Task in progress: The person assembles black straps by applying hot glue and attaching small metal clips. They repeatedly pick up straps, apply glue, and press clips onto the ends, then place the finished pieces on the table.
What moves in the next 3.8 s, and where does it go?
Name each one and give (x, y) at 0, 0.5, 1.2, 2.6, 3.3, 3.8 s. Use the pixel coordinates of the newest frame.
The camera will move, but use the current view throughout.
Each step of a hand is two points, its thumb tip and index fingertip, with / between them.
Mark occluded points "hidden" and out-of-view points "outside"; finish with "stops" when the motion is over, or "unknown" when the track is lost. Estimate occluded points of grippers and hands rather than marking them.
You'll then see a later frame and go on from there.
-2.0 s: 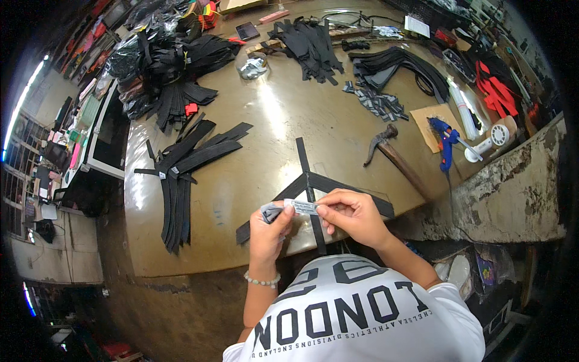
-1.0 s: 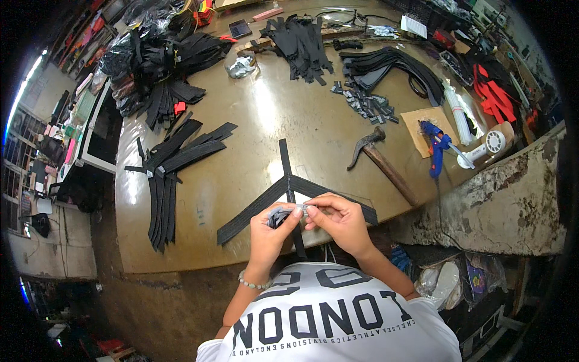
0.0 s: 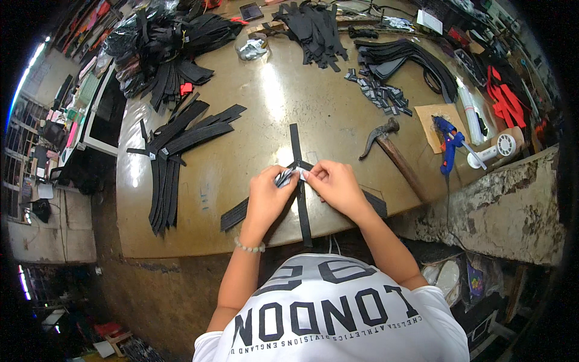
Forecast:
bunch of grey fabric labels: (284, 177) (278, 169) (281, 180) (295, 173) (265, 166) (280, 169)
wooden-handled hammer: (393, 152) (393, 152) (393, 152) (393, 152) (322, 161) (344, 148)
left hand: (297, 176)/(287, 174) (295, 165)/(281, 171) (292, 182)/(288, 175) (298, 177)/(299, 162) (270, 158)/(272, 158) (295, 164)/(285, 162)
right hand: (305, 174)/(312, 178) (304, 171)/(313, 177) (304, 171)/(313, 177) (371, 132)/(383, 111) (326, 177)/(338, 175) (345, 162)/(355, 169)

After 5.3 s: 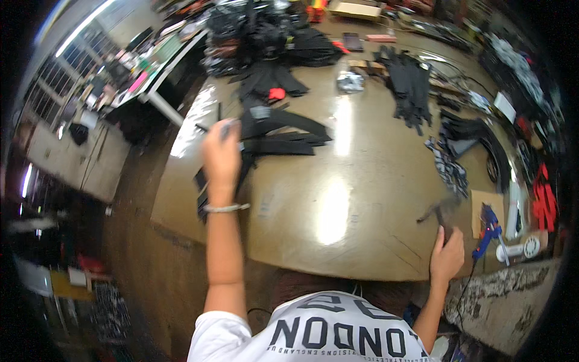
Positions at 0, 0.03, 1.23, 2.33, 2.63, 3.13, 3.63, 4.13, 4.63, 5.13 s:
bunch of grey fabric labels: (226, 129) (217, 132) (392, 87) (333, 163) (322, 153) (322, 173) (337, 267) (341, 270) (338, 276) (337, 276)
grey printed fabric label: (260, 112) (248, 114) hidden hidden hidden hidden hidden hidden hidden hidden
narrow black strap: hidden hidden hidden (347, 128) (345, 125) (363, 138) (364, 204) (360, 197) (361, 204) (360, 203)
left hand: (243, 134)/(240, 130) (226, 129)/(221, 130) (399, 95)/(386, 91) (341, 165)/(333, 164) (329, 152)/(327, 154) (336, 171)/(335, 178) (345, 267)/(341, 262) (345, 272)/(346, 265) (347, 278)/(347, 269) (346, 278)/(350, 267)
right hand: (444, 229)/(454, 228) (443, 229)/(454, 229) (434, 231)/(446, 230) (354, 173)/(351, 154) (350, 178)/(347, 158) (348, 175)/(341, 186) (368, 149)/(370, 151) (363, 139)/(370, 130) outside (482, 236)/(497, 240)

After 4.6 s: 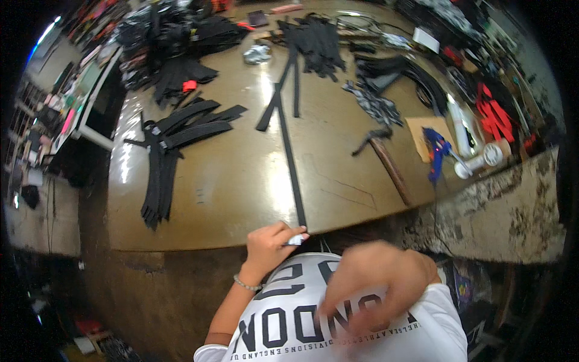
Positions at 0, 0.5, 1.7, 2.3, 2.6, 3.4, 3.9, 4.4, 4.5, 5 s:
blue hot glue gun: (439, 149) (439, 150) (320, 152) (441, 148) stops
narrow black strap: (291, 161) (291, 160) (289, 155) (288, 151) (289, 148) (289, 153) (290, 163) (287, 152) stops
wide V-shaped black strap: hidden hidden hidden hidden hidden (408, 70) (321, 30) (295, 167) stops
left hand: (305, 238)/(301, 229) (303, 239)/(303, 226) (302, 246)/(304, 231) (291, 257)/(301, 235) (301, 250)/(301, 233) (294, 254)/(302, 232) (305, 242)/(303, 229) (306, 241)/(305, 229) (306, 241)/(305, 229) (296, 253)/(306, 229)
right hand: (345, 322)/(326, 319) (433, 159)/(452, 159) (324, 170)/(325, 148) (406, 70)/(408, 73) (404, 85)/(409, 61) (403, 73)/(409, 68) (346, 32)/(328, 14) (300, 169)/(300, 158) (301, 172)/(300, 160) (298, 175)/(295, 167)

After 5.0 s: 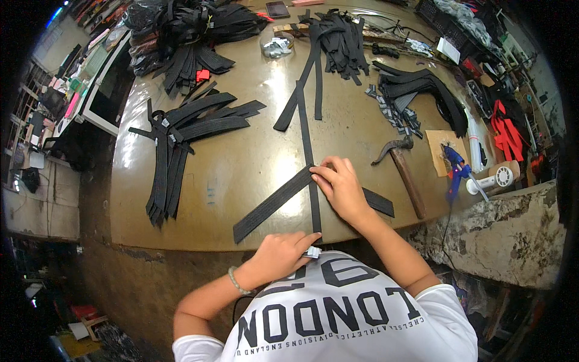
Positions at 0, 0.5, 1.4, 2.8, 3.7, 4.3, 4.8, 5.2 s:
bunch of grey fabric labels: (312, 252) (300, 191) (297, 191) (292, 191) (299, 205) (306, 241) (299, 202) (298, 191)
blue hot glue gun: (457, 168) (457, 168) (348, 153) (460, 166) stops
narrow black strap: (308, 157) (312, 162) (312, 162) (312, 162) (312, 162) (313, 172) stops
wide V-shaped black strap: (312, 173) (311, 174) (312, 174) (308, 173) (312, 187) stops
left hand: (308, 258)/(320, 236) (294, 196)/(307, 174) (301, 193)/(300, 171) (295, 193)/(297, 173) (299, 209)/(301, 187) (309, 246)/(313, 227) (306, 207)/(303, 196) (310, 195)/(300, 187)
right hand: (315, 179)/(313, 171) (367, 183)/(380, 174) (344, 164)/(354, 145) (413, 129)/(414, 126) (327, 195)/(324, 186) (318, 190)/(319, 182) (316, 189)/(318, 181) (320, 193)/(318, 184)

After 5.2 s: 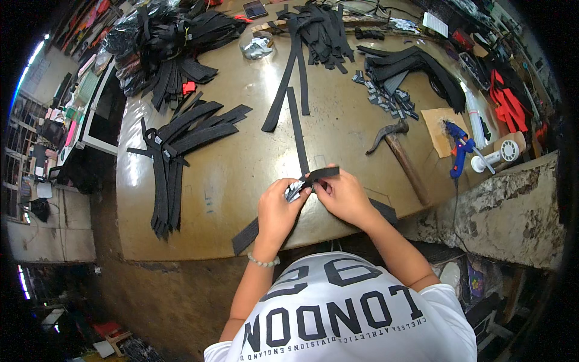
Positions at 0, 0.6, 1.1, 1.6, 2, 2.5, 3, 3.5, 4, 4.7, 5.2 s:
bunch of grey fabric labels: (294, 190) (294, 189) (303, 192) (305, 189) (292, 201) (293, 203) (275, 194) (287, 193) (292, 185) (293, 183) (301, 184)
wooden-handled hammer: (402, 157) (402, 157) (402, 157) (402, 157) (387, 145) (328, 200) (401, 140) stops
narrow black strap: (303, 167) (303, 153) (303, 160) (303, 160) (303, 160) (303, 160) (301, 141) (308, 163) (307, 182) (309, 185) (315, 195)
wide V-shaped black strap: (308, 184) (308, 184) (309, 182) (311, 183) (310, 184) (307, 183) (295, 174) (309, 196) (307, 182) (305, 178) (309, 181)
left hand: (307, 192)/(297, 185) (309, 190)/(298, 178) (308, 192)/(307, 173) (309, 190)/(307, 174) (292, 204)/(289, 188) (297, 206)/(288, 190) (289, 193)/(289, 189) (300, 189)/(293, 183) (297, 183)/(290, 178) (300, 183)/(291, 173) (302, 187)/(305, 166)
right hand: (317, 189)/(314, 181) (302, 164)/(310, 161) (334, 194)/(318, 186) (354, 168)/(351, 148) (400, 150)/(394, 163) (338, 201)/(342, 201) (364, 154)/(362, 151) (310, 193)/(317, 198) (316, 186)/(299, 157) (315, 173)/(306, 165) (321, 193)/(309, 181)

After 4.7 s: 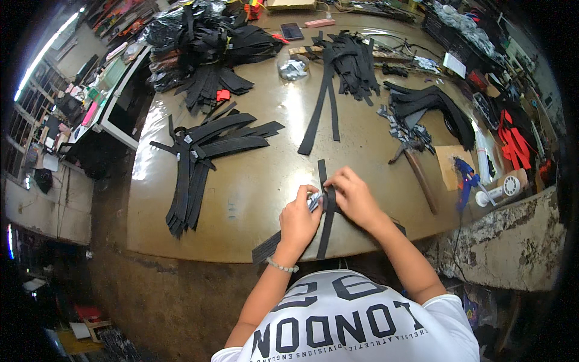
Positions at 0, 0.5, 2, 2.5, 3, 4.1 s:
bunch of grey fabric labels: (314, 201) (321, 203) (314, 220) (317, 216) (316, 215) (303, 218)
blue hot glue gun: (468, 179) (468, 179) (466, 165) (363, 178) (375, 211) (472, 181)
wide V-shaped black strap: (326, 197) (331, 201) (329, 201) (331, 199) (330, 199) (337, 199)
left hand: (320, 202)/(313, 192) (322, 206)/(327, 187) (315, 220)/(317, 204) (316, 221)/(321, 204) (317, 217)/(320, 199) (296, 200)/(304, 180)
right hand: (335, 194)/(328, 185) (339, 214)/(330, 201) (458, 168)/(464, 165) (358, 190)/(369, 169) (380, 223)/(378, 207) (332, 208)/(325, 208)

